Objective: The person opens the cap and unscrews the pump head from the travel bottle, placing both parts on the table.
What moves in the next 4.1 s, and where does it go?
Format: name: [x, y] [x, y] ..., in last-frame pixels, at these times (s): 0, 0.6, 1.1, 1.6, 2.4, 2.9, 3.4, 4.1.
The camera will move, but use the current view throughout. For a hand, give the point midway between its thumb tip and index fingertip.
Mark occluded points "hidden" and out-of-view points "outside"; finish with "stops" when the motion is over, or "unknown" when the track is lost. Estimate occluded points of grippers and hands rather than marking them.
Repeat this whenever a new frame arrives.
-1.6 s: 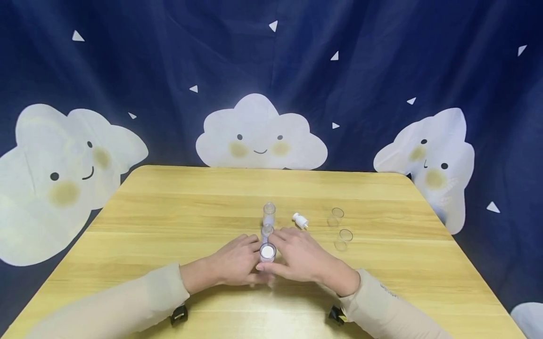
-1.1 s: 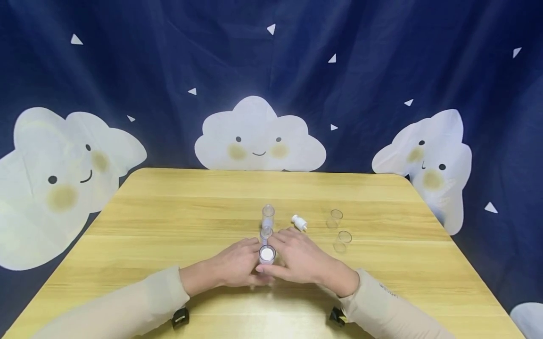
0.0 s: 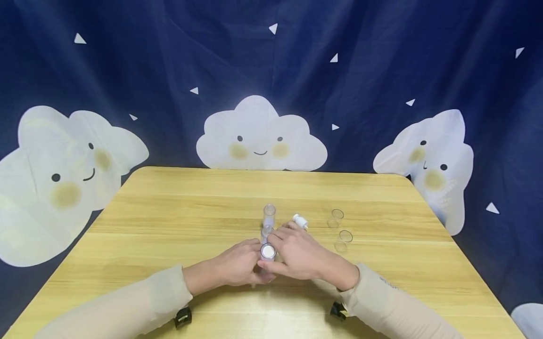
clear plastic cap: [268, 253] [276, 241] [297, 245] [327, 250] [356, 262] stops
left hand: [273, 273] [271, 273] [266, 270] [268, 267] [267, 264] [266, 265] stops
right hand: [261, 256] [273, 246] [290, 248] [322, 256] [351, 267] [350, 271] [351, 272] [334, 252]

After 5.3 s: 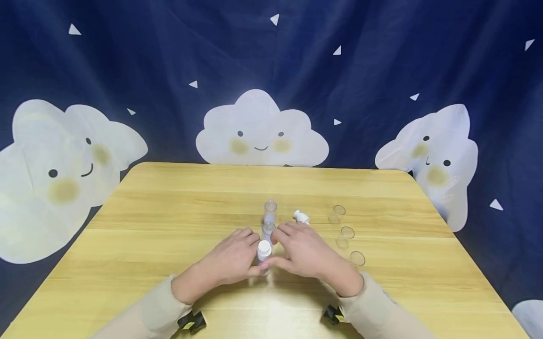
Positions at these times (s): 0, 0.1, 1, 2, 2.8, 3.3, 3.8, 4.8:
left hand: [266, 258] [267, 258] [264, 268] [264, 269] [263, 270] [264, 268] [265, 265] [262, 270]

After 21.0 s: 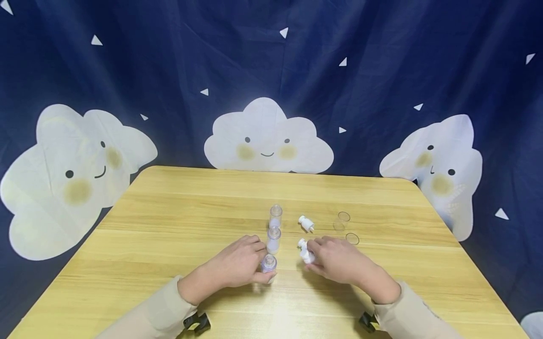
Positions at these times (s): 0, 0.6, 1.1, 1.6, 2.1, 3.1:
white pump head: [307, 256] [309, 263] [310, 268] stops
right hand: [309, 265] [310, 271] [310, 275] stops

